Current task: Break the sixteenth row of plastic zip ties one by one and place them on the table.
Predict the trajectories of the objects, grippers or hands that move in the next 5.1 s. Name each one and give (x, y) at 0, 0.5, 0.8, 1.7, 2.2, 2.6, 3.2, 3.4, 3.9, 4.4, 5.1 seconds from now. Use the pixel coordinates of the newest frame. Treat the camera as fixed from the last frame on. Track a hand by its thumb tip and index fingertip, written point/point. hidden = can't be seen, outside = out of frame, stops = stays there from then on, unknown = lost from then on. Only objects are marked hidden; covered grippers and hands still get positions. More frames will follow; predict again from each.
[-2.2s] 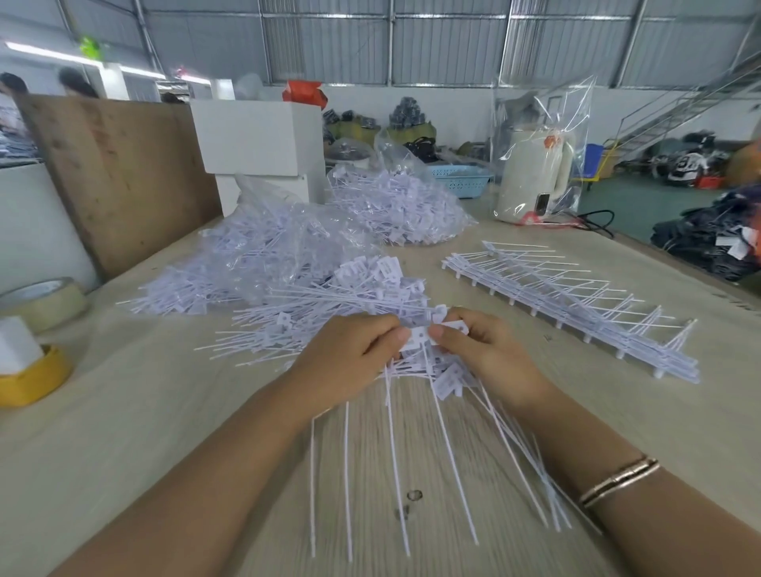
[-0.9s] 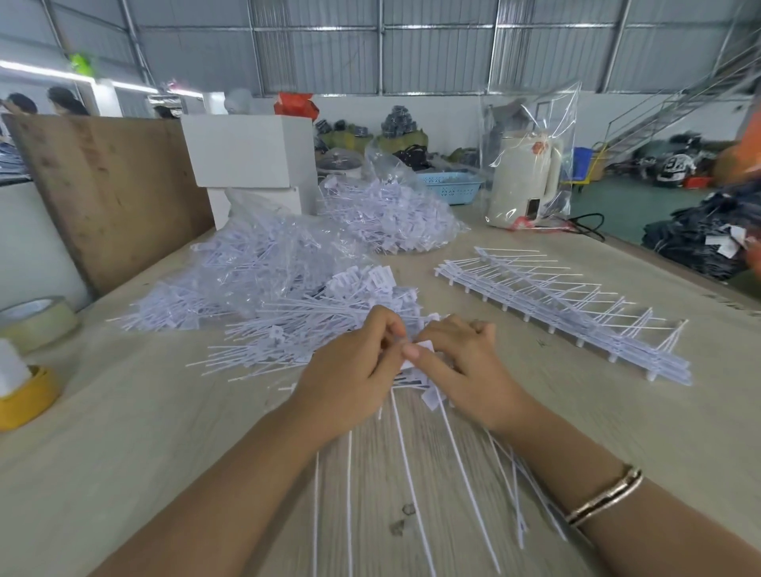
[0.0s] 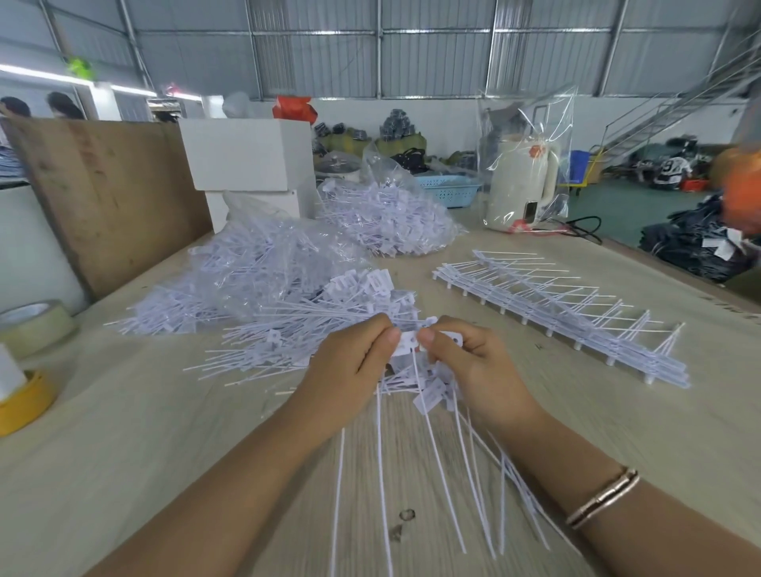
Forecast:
row of white zip ties: (402, 345) (361, 317) (379, 343) (404, 356) (409, 329) (379, 336) (408, 353) (409, 356) (367, 329) hidden hidden
left hand: (402, 325)/(383, 359) (361, 306)/(367, 334) (384, 334)/(368, 359) (397, 342)/(383, 378) (400, 317)/(414, 348) (376, 322)/(372, 359) (406, 352)/(395, 355) (402, 344)/(399, 379) (362, 303)/(362, 344) (408, 331)/(380, 322) (470, 426)/(424, 421)
right hand: (414, 329)/(419, 355) (465, 300)/(463, 334) (413, 351)/(433, 357) (402, 347)/(408, 366) (429, 313)/(418, 341) (424, 342)/(442, 356) (408, 343)/(414, 369) (404, 351)/(409, 372) (445, 312)/(441, 337) (421, 328)/(419, 315) (484, 421)/(453, 447)

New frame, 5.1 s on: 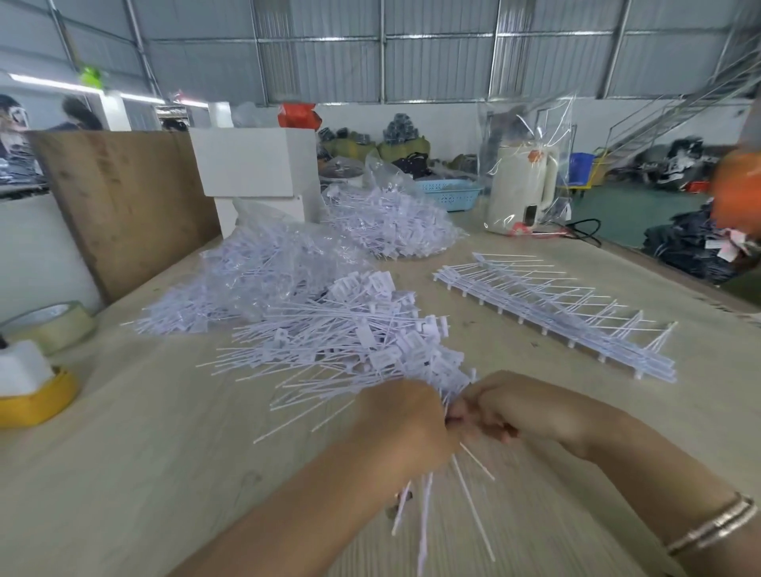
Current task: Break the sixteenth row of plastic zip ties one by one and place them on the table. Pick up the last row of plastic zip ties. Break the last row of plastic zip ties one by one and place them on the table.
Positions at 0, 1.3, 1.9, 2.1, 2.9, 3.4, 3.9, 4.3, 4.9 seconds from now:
row of white zip ties: (552, 301) (546, 305) (535, 274) (495, 320) (412, 283) (375, 232) (354, 344) (344, 350) (321, 366)
left hand: (465, 418)/(422, 414) (411, 394)/(463, 375) (470, 318)/(480, 314) (448, 277)/(461, 296) (396, 237)/(411, 208) (368, 206)/(386, 211) (321, 318)/(335, 324) (292, 322)/(311, 323) (289, 364)/(299, 379)
right hand: (478, 413)/(449, 436) (556, 322)/(549, 310) (575, 289)/(564, 272) (550, 405)/(517, 358) (535, 362)/(524, 360) (525, 334)/(516, 325) (435, 350)/(430, 366) (441, 368)/(445, 355) (411, 409)/(421, 425)

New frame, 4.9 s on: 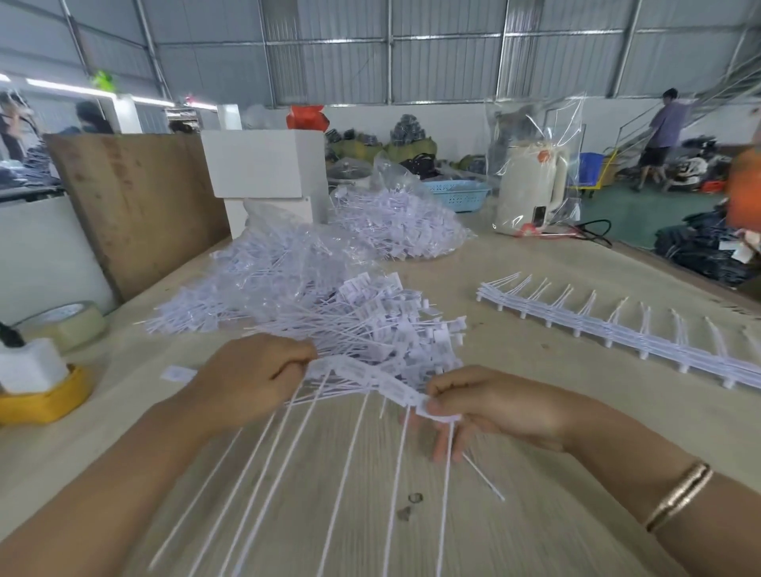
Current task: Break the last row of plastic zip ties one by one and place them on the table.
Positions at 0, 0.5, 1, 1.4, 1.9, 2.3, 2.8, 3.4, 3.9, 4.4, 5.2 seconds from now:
row of white zip ties: (331, 366) (296, 379) (288, 384) (289, 383) (297, 386) (294, 385) (308, 380) (319, 383) (308, 377) (321, 374) (327, 359)
left hand: (298, 364)/(308, 379) (424, 347)/(395, 374) (389, 327)/(391, 357) (387, 361)/(413, 328) (409, 345)/(393, 379) (388, 351)/(399, 367) (386, 353)/(379, 377) (400, 318)/(397, 350) (396, 331)/(385, 361) (398, 328)/(405, 336) (377, 312)/(377, 340)
right hand: (420, 411)/(430, 427) (423, 357)/(439, 381) (427, 346)/(437, 365) (430, 343)/(420, 352) (418, 343)/(416, 361) (423, 351)/(432, 363) (422, 349)/(429, 367) (429, 326)/(419, 339) (437, 341)/(444, 358) (412, 347)/(417, 364) (445, 325)/(443, 346)

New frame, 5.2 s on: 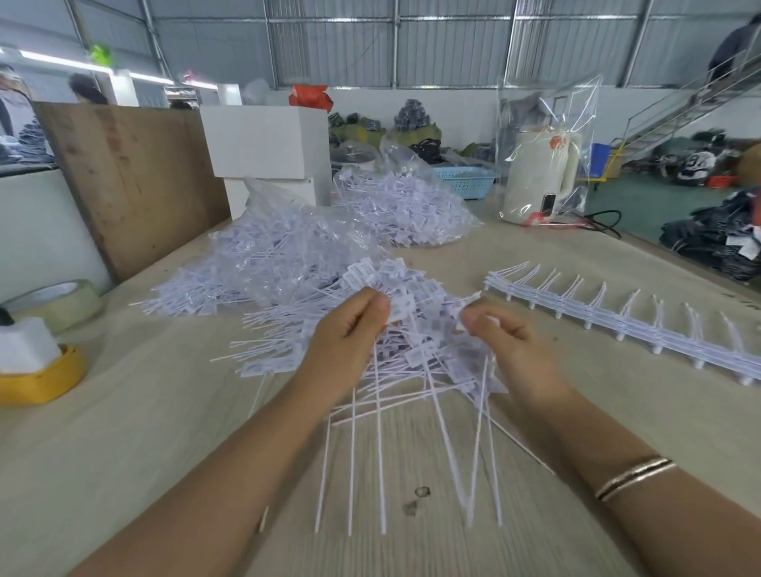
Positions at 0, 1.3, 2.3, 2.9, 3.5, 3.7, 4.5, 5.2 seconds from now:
row of white zip ties: (333, 345) (387, 336) (403, 352) (405, 346) (387, 346) (398, 354) (410, 332) (404, 346)
left hand: (387, 298)/(385, 327) (417, 300)/(411, 335) (405, 343)/(432, 313) (414, 330)/(405, 357) (409, 329)/(403, 354) (422, 340)/(417, 363) (405, 320)/(399, 348) (422, 335)/(413, 338)
right hand: (457, 313)/(455, 334) (439, 311)/(423, 325) (431, 313)/(424, 332) (427, 334)/(435, 358) (433, 331)/(435, 331) (417, 322)/(415, 345) (431, 317)/(430, 326) (435, 305)/(424, 302)

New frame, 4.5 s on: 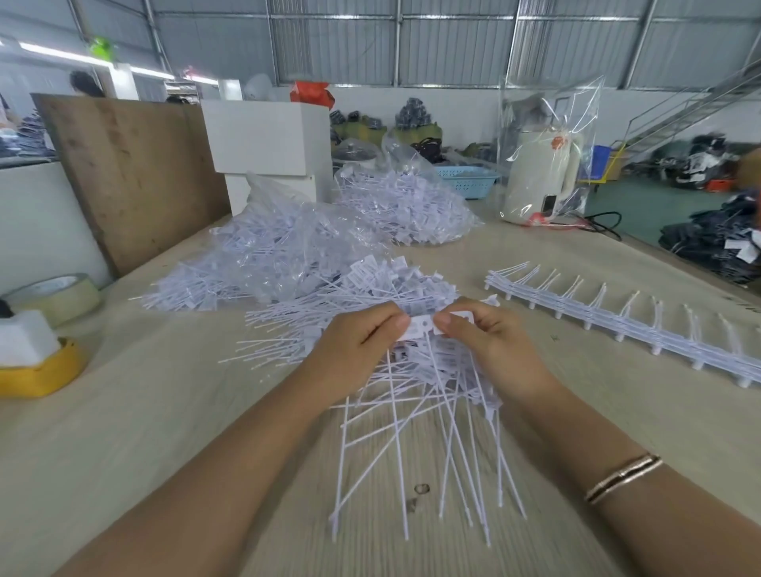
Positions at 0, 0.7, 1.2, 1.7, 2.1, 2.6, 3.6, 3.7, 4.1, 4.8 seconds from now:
row of white zip ties: (410, 330) (404, 344) (417, 334) (400, 320) (413, 345) (420, 327) hidden hidden hidden hidden
bunch of loose white zip ties: (380, 303) (380, 303) (380, 303) (380, 303) (380, 303) (380, 303) (380, 303) (380, 303) (380, 303) (418, 296)
left hand: (405, 317)/(399, 346) (422, 333)/(413, 336) (411, 324)/(397, 349) (394, 306)/(395, 339) (387, 342)/(429, 313) (403, 305)/(408, 350) (455, 331)/(421, 310) (445, 326)/(414, 311) (397, 362)/(359, 312) (402, 400)/(392, 278)
right hand: (432, 315)/(430, 324) (436, 303)/(424, 300) (427, 321)/(433, 340) (466, 297)/(462, 317) (422, 320)/(418, 337) (415, 331)/(420, 354) (466, 304)/(463, 294) (486, 292)/(479, 283) (542, 443)/(586, 472) (421, 402)/(400, 396)

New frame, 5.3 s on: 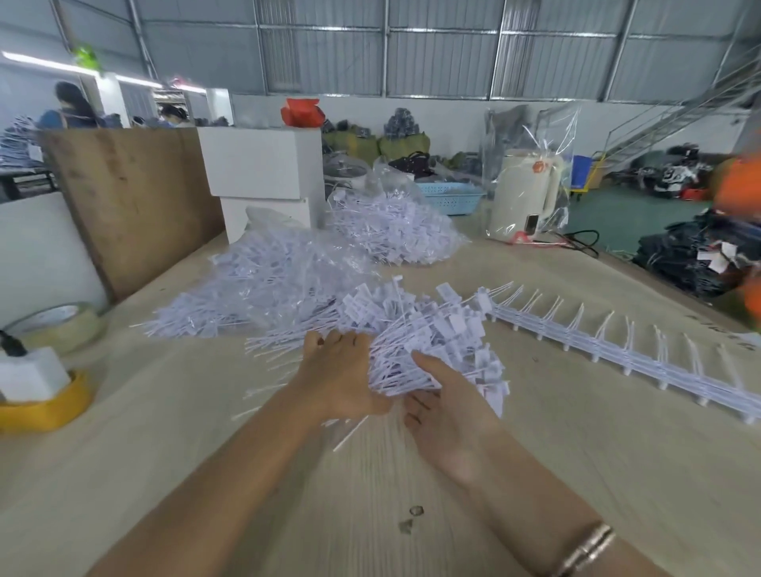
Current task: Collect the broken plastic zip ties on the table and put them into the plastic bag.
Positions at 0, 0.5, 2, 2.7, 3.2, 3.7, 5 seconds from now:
bunch of loose white zip ties: (422, 347) (419, 333) (386, 177) (299, 312) (280, 267) (275, 254) (298, 268)
clear plastic bag of zip ties: (271, 274) (271, 274) (269, 266) (261, 269) (249, 269) (265, 275) (279, 272)
left hand: (397, 400)/(373, 340) (400, 401)/(394, 348) (199, 222)/(216, 218) (239, 167)/(245, 230) (238, 189)/(245, 222) (270, 214)/(288, 203) (238, 275)/(245, 270)
right hand: (399, 357)/(400, 362) (377, 335)/(373, 355) (395, 207)/(391, 224) (283, 330)/(334, 293) (289, 276)/(297, 290) (252, 272)/(262, 289) (360, 359)/(367, 377)

